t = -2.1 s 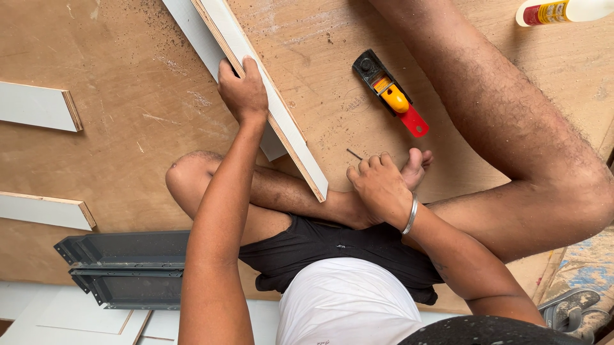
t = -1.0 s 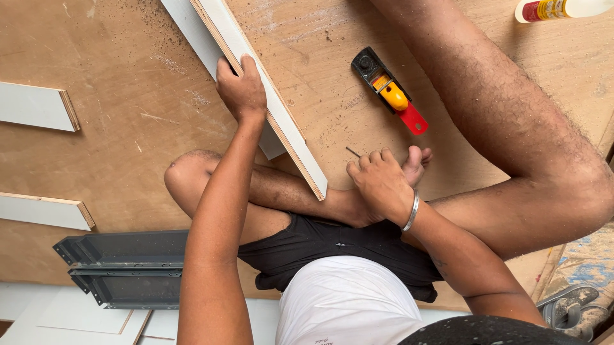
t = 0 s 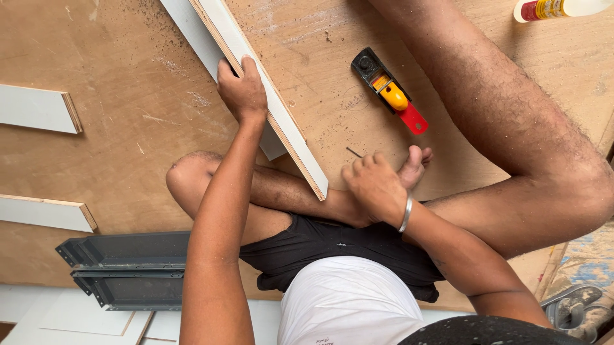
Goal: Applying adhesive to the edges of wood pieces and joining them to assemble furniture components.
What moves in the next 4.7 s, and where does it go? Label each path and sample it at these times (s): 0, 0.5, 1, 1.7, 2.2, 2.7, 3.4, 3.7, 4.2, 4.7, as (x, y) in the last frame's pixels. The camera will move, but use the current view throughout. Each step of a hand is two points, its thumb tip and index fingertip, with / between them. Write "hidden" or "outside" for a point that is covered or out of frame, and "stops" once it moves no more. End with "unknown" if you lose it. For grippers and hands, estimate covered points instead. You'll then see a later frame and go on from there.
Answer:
short narrow white laminated plywood strip: (256, 84) (249, 70) (245, 69) (244, 69) (246, 68) (257, 40) (312, 22) (320, 53) stops
long wide white laminated plywood board: (198, 36) (198, 36) (198, 36) (198, 36) (198, 36) (198, 36) (198, 36) (198, 36) (183, 39) (158, 67)
left hand: (245, 58)/(244, 64) (245, 55)/(245, 62) (244, 55)/(245, 63) (251, 60)/(237, 58) (272, 87)/(260, 80) (283, 63)/(274, 53) (250, 91)/(226, 78) (254, 121)/(232, 114) (254, 127)/(246, 117) (245, 135)/(250, 113)
right hand: (363, 186)/(352, 169) (317, 198)/(332, 185) (316, 199)/(332, 183) (318, 198)/(332, 183) (319, 195)/(334, 188) (334, 177)/(334, 145) (352, 125)/(354, 88) (312, 166)/(309, 134) (290, 142)/(307, 117) (268, 161)/(274, 142)

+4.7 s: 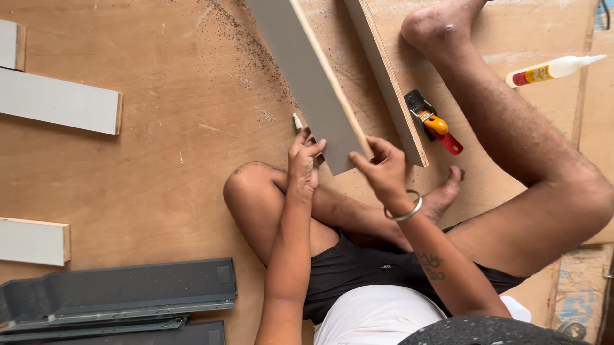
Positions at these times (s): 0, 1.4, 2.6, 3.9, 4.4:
long wide white laminated plywood board: (297, 53) (285, 66) (285, 70) (309, 62) (309, 63)
left hand: (323, 136)/(319, 124) (318, 130)/(317, 122) (317, 130)/(319, 121) (337, 137)/(342, 133) (310, 149)/(328, 120)
right hand: (352, 154)/(355, 140) (339, 167)/(347, 156) (335, 175)/(341, 148) (381, 162)/(379, 168) (361, 134)/(360, 131)

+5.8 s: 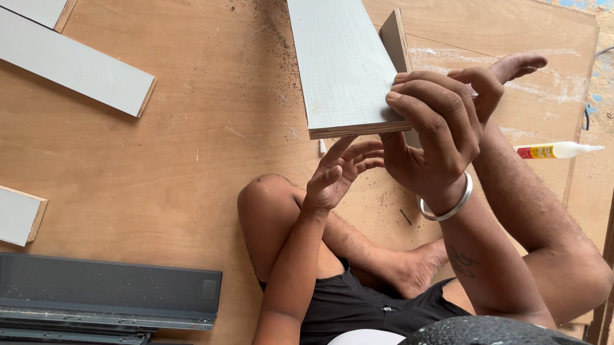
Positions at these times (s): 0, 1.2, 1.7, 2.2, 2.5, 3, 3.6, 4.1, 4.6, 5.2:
long wide white laminated plywood board: (334, 29) (335, 68) (338, 76) (337, 70) (339, 68) (343, 58) (346, 61) (349, 54) (345, 55) (334, 62)
left hand: (336, 170)/(359, 129) (319, 152)/(349, 148) (355, 169)/(357, 159) (359, 167)/(353, 167) (358, 168)/(354, 169) (367, 169)/(346, 164) (373, 170)/(360, 164) (376, 169)/(361, 161) (372, 171)/(350, 149) (354, 166)/(341, 159)
right hand: (381, 114)/(391, 101) (381, 178)/(376, 176) (365, 207)/(356, 201) (376, 209)/(387, 196) (377, 208)/(386, 197) (372, 202)/(377, 187) (367, 195)/(374, 185) (365, 195)/(372, 185) (365, 195)/(372, 187) (353, 197)/(363, 189)

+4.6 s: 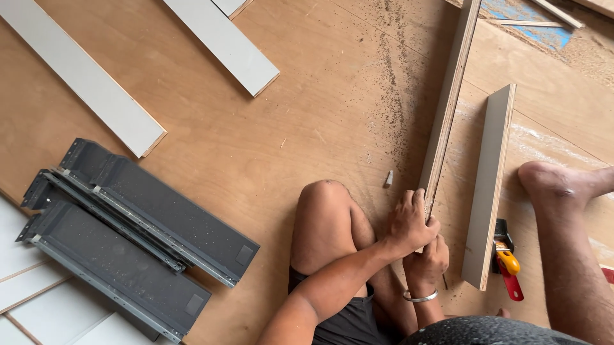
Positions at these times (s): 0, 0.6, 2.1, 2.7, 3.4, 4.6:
short narrow white laminated plywood strip: (489, 185) (489, 185) (489, 185) (489, 185) (490, 178) outside
long wide white laminated plywood board: (449, 105) (436, 108) (431, 129) (429, 121) (430, 128) (430, 128)
left hand: (432, 217)/(419, 189) (416, 206)/(406, 195) (413, 201)/(411, 199) (410, 200)/(392, 186) (416, 201)/(396, 188) (404, 194)/(387, 179)
right hand: (416, 237)/(426, 231) (403, 233)/(417, 230) (424, 263)/(439, 253) (475, 255)/(498, 253) (474, 254)/(488, 253) outside

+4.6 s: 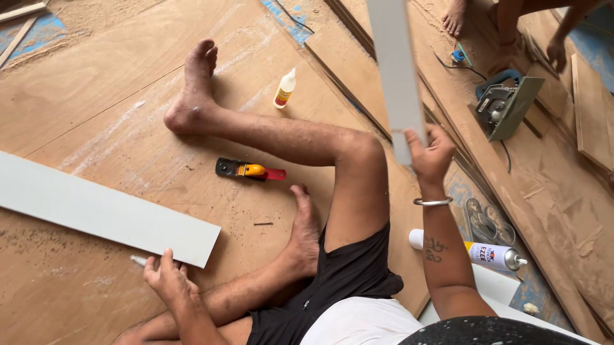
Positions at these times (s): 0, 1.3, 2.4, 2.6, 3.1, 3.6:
short narrow white laminated plywood strip: (397, 67) (347, 115) stops
left hand: (167, 251)/(150, 258) (165, 252)/(150, 258) (173, 250)/(154, 257) (163, 258)/(134, 268) (206, 246)/(165, 233) (207, 247)/(166, 234)
right hand: (407, 129)/(414, 130) (389, 180)/(394, 178) (217, 275)/(208, 246) (220, 272)/(213, 240) (222, 264)/(215, 230) (201, 243)/(191, 221)

